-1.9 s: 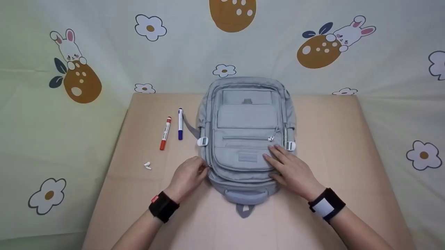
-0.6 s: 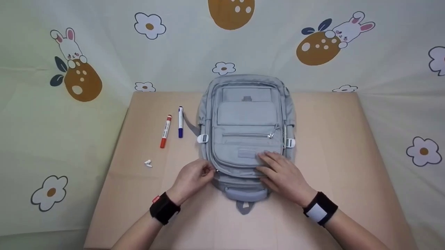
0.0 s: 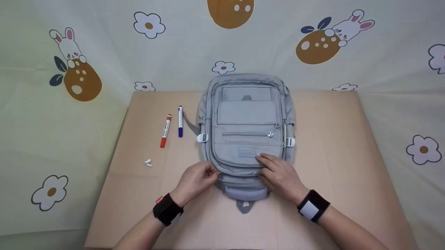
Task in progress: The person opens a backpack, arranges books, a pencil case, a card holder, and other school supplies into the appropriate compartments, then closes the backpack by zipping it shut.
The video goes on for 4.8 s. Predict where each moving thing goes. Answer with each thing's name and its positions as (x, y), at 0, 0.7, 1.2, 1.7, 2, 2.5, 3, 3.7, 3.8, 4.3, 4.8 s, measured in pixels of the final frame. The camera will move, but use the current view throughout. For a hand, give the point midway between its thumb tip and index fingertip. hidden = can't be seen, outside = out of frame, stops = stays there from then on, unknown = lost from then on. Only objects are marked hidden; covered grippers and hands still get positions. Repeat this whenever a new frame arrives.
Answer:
left hand: (213, 177) (229, 181) (232, 181) (233, 181) (227, 176) (228, 174) (226, 174) (252, 174) (257, 174) (260, 173) (259, 171)
right hand: (259, 175) (257, 176) (239, 181) (233, 180) (237, 179) (239, 179) (261, 177) (269, 176) (269, 177) (270, 176) (281, 172)

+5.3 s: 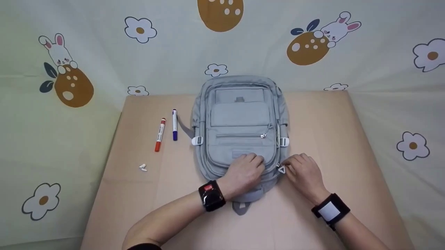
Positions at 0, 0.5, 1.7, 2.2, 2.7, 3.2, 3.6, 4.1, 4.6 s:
left hand: (259, 172) (273, 168) (277, 162) (276, 158) (278, 158) (277, 160) (276, 160) (272, 160) (259, 159)
right hand: (282, 167) (282, 167) (286, 149) (286, 149) (285, 139) (283, 122) (284, 119) (286, 129) (275, 137)

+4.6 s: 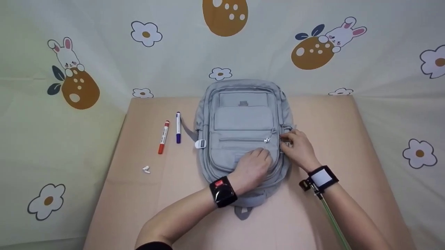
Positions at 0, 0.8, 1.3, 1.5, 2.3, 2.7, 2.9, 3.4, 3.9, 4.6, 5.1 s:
left hand: (262, 164) (258, 166) (257, 166) (249, 166) (233, 169) (233, 169) (234, 170) (217, 166) (215, 166) (236, 176) (236, 175)
right hand: (279, 142) (282, 147) (281, 168) (281, 167) (278, 173) (263, 179) (262, 180) (263, 179) (254, 181) (242, 179) (248, 174)

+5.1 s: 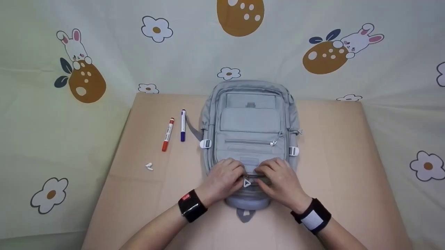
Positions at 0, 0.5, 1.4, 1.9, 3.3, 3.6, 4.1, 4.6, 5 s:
left hand: (241, 177) (229, 176) (212, 170) (212, 171) (205, 151) (205, 141) (207, 133) (219, 151) (224, 168)
right hand: (253, 177) (258, 174) (244, 175) (237, 171) (236, 171) (236, 171) (235, 171) stops

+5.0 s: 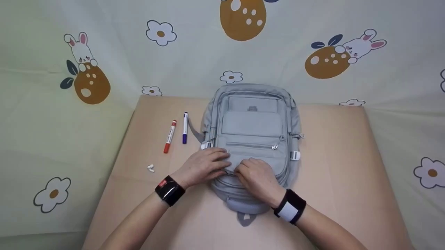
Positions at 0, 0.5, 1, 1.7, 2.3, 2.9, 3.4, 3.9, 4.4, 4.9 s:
red-capped marker: (170, 136) (170, 136) (170, 136) (170, 136) (170, 136) (171, 133) (190, 131) (256, 166) (258, 156) hidden
left hand: (225, 171) (225, 162) (225, 146) (224, 135) (168, 134) (166, 140) (187, 137) (247, 163) (249, 157) (238, 154)
right hand: (233, 174) (246, 169) (277, 158) (281, 142) (280, 142) (280, 142) (281, 137) stops

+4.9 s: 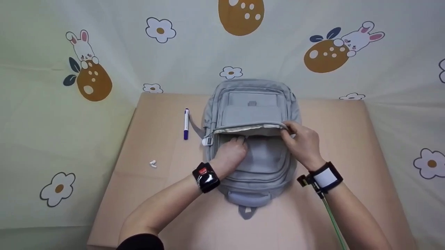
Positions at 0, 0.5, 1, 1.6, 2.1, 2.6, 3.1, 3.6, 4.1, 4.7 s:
blue-capped marker: (186, 124) (186, 124) (186, 124) (186, 124) (187, 120) (186, 123) (184, 132) (225, 147) (235, 144) (242, 144)
left hand: (238, 148) (247, 154) (248, 150) (199, 125) (183, 131) (181, 133) (176, 146) (214, 158) (233, 153) (241, 148)

